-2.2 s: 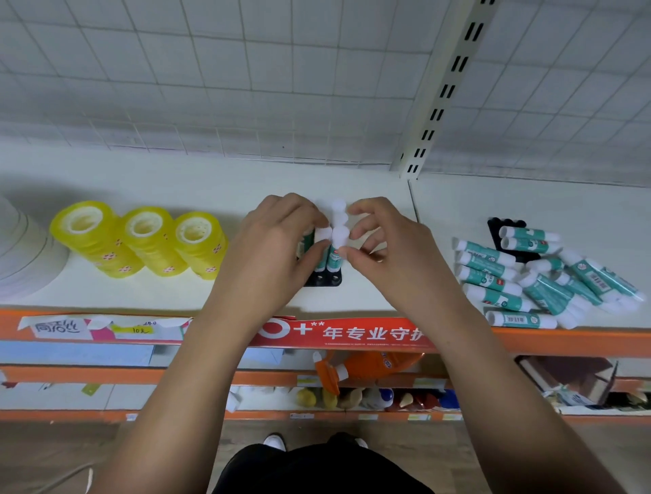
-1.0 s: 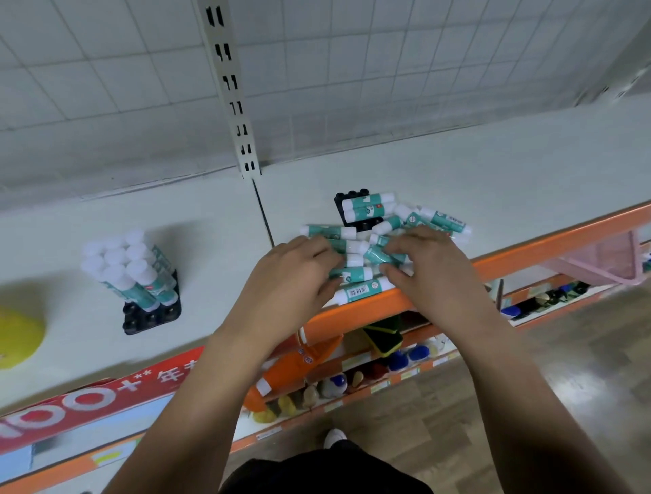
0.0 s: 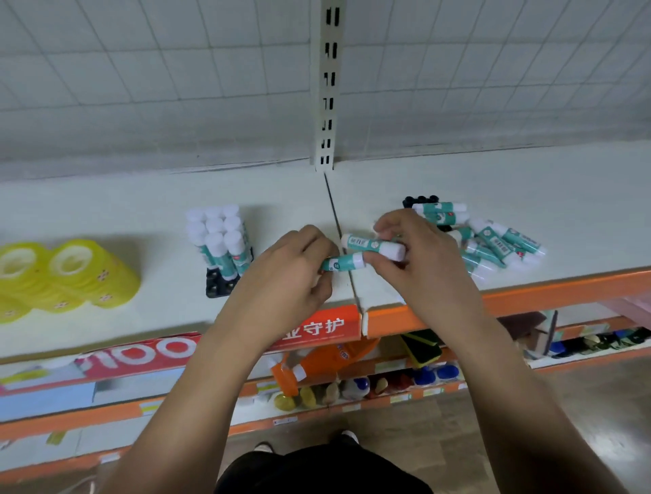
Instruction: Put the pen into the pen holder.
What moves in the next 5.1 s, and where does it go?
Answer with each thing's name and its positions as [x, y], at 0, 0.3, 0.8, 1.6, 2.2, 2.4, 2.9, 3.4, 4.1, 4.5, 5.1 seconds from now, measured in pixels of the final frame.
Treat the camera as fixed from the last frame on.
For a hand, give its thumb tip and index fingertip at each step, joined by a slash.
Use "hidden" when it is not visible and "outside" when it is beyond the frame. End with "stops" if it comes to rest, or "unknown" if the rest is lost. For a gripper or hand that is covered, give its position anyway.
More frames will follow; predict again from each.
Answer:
teal and white glue stick: [372, 247] [328, 236] [252, 258] [224, 267] [220, 266] [220, 269] [215, 268] [207, 269] [201, 275] [198, 274] [204, 277]
teal and white glue stick: [343, 263] [300, 264] [234, 267] [175, 266] [189, 266] [192, 263] [195, 258] [189, 265] [184, 254] hidden hidden
left hand: [327, 271]/[333, 256] [281, 282]/[302, 243] [207, 292]/[231, 246] [180, 275]/[172, 255] [179, 262]/[177, 245] [182, 258]/[177, 244] [188, 252]/[182, 243] [178, 243]/[188, 245] [171, 242]/[187, 240] [165, 246]/[185, 240] [189, 249]/[198, 251]
right hand: [366, 254]/[376, 233] [329, 238]/[323, 206] [242, 261]/[253, 242] [213, 266]/[223, 249] [213, 265]/[214, 250] [210, 268]/[217, 258] [208, 269]/[219, 257] [196, 267]/[216, 259] [190, 267]/[204, 265] [190, 270]/[193, 258] [231, 248]/[225, 235]

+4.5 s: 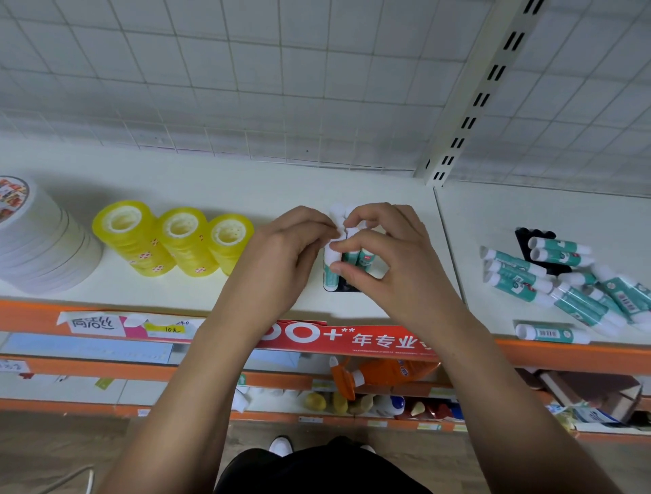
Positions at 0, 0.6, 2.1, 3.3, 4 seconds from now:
teal and white glue stick: [552, 334] [552, 334] [552, 334] [507, 300] [503, 291]
teal and white glue stick: [518, 289] [518, 289] hidden [547, 300] [529, 304]
left hand: [317, 236]/[335, 233] [340, 243]/[343, 246] [559, 313]/[555, 301] [517, 309]/[541, 290] [512, 300]/[533, 281]
right hand: [337, 263]/[339, 252] [369, 248]/[363, 235] [611, 320]/[610, 308] [552, 308]/[550, 292] [531, 312]/[530, 298]

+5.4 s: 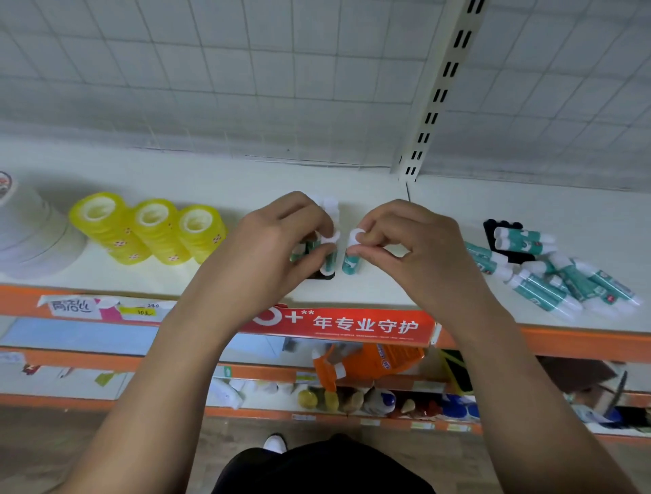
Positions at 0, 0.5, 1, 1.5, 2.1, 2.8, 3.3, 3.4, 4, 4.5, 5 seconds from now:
teal and white glue stick: [329, 255] [313, 252] [311, 257] [312, 259] [290, 247] stops
teal and white glue stick: [352, 253] [329, 253] [328, 256] [327, 256] [305, 247] stops
black holder tray full of glue sticks: [318, 253] [318, 253] [318, 253] [318, 253] [320, 249] [317, 246] [308, 243] [297, 241] [285, 237] stops
left hand: [326, 244]/[327, 237] [311, 245]/[314, 235] [311, 239]/[309, 237] [313, 239]/[308, 239] [308, 233]/[311, 216] [305, 252]/[307, 201] [293, 248]/[299, 200] [281, 246]/[289, 200] [409, 250]/[418, 235] [507, 237]/[505, 225] [501, 227]/[498, 219]
right hand: [355, 247]/[369, 254] [331, 247]/[344, 252] [330, 245]/[339, 245] [334, 242]/[341, 249] [326, 260]/[330, 200] [320, 263]/[329, 190] [308, 266]/[318, 207] [299, 263]/[310, 208] [416, 258]/[417, 242] [549, 247]/[543, 240] [519, 243]/[516, 220]

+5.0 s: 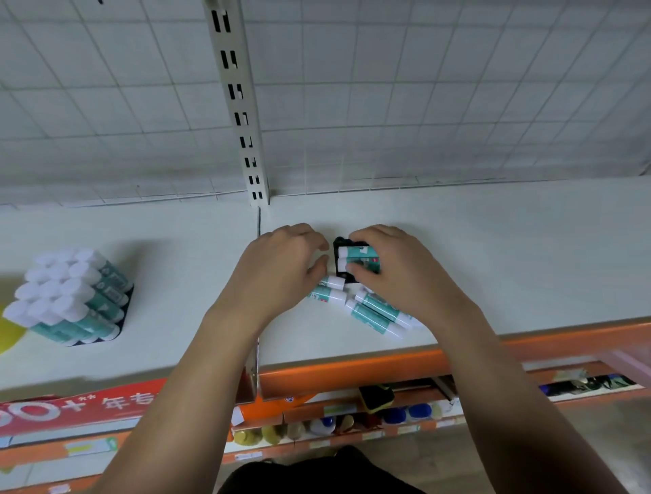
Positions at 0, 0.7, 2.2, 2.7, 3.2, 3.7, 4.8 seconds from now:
black plastic holder tray: [349, 260] [341, 259] [215, 279] [228, 292] stops
teal and white glue stick: [359, 265] [367, 270] [306, 289] [303, 281] [275, 269] [245, 252] [245, 260]
teal and white glue stick: [359, 252] [376, 264] hidden hidden hidden hidden hidden
teal and white glue stick: [325, 294] [325, 294] [325, 294] [292, 339] [238, 277] [227, 248] [232, 255]
left hand: [322, 253]/[327, 242] [316, 254]/[342, 253] [276, 338]/[284, 327] [291, 347]/[314, 328] [237, 281]/[244, 264] [219, 251]/[220, 238] [229, 251]/[228, 240]
right hand: [351, 264]/[351, 238] [350, 268]/[351, 261] [301, 296]/[301, 282] [299, 290]/[301, 274] [275, 276]/[280, 253] [244, 259]/[247, 236] [247, 257]/[250, 244]

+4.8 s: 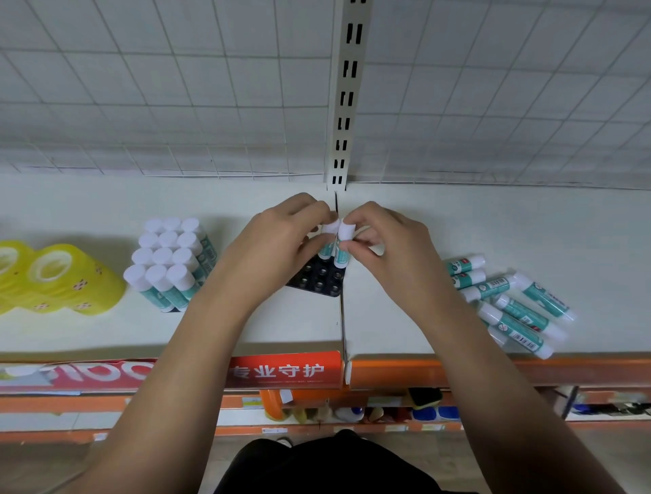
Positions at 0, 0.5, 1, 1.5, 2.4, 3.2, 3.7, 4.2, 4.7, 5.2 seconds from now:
black plastic holder tray: [318, 276] [318, 275] [313, 280] [304, 278] stops
teal and white glue stick: [344, 245] [342, 245] [333, 246] [333, 249] stops
teal and white glue stick: [328, 239] [327, 244] [318, 247] stops
teal and white glue stick: [516, 330] [516, 330] [516, 330] [516, 330] [516, 330] [543, 325] [537, 310] [494, 292] [432, 309] [408, 297]
teal and white glue stick: hidden hidden hidden hidden [478, 338] [480, 341] [466, 319] [435, 310] [393, 311] [333, 298]
left hand: [329, 235]/[329, 224] [327, 234]/[326, 226] [318, 238]/[308, 232] [320, 251]/[313, 228] [474, 301]/[482, 289] [470, 343]/[485, 328] [447, 322]/[484, 304] [412, 315]/[452, 300] [377, 321]/[402, 297] [329, 308]/[350, 272]
right hand: [345, 243]/[351, 230] [344, 239]/[351, 233] [336, 241]/[343, 234] [331, 256]/[338, 224] [496, 289]/[493, 276] [530, 336]/[532, 317] [515, 313]/[522, 297] [475, 295]/[477, 278] [433, 315]/[409, 292] [390, 297]/[377, 268]

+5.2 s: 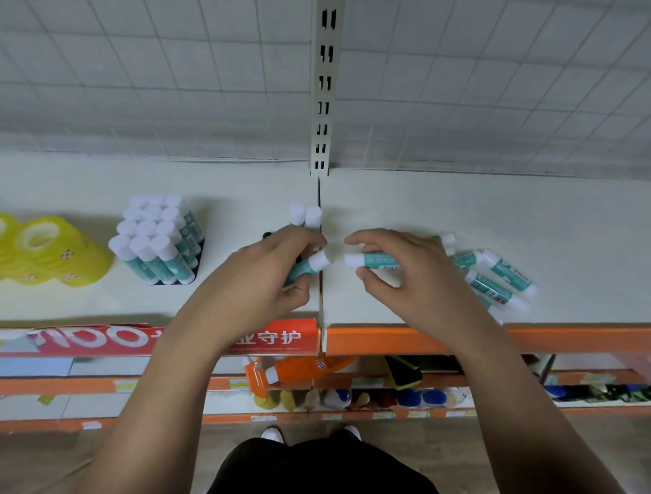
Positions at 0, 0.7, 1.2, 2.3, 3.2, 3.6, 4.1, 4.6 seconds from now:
black plastic holder tray: [273, 237] [273, 237] [273, 237] [280, 257] stops
teal and white glue stick: [372, 261] [278, 250] [261, 217] [273, 226] [274, 230] [279, 231] stops
teal and white glue stick: [307, 267] [250, 242] [253, 223] [263, 223] [262, 234] stops
left hand: [305, 278]/[324, 244] [247, 241]/[250, 229] [251, 218]/[245, 209] [258, 216]/[255, 205] [269, 206]/[257, 212] [271, 202]/[270, 184] [285, 206]/[289, 213] [396, 234]/[388, 233]
right hand: [361, 268]/[349, 239] [291, 245]/[288, 231] [271, 204]/[279, 197] [277, 208]/[281, 211] [276, 212]/[279, 218] [300, 210]/[296, 194] [306, 213]/[297, 204] [439, 234]/[436, 227]

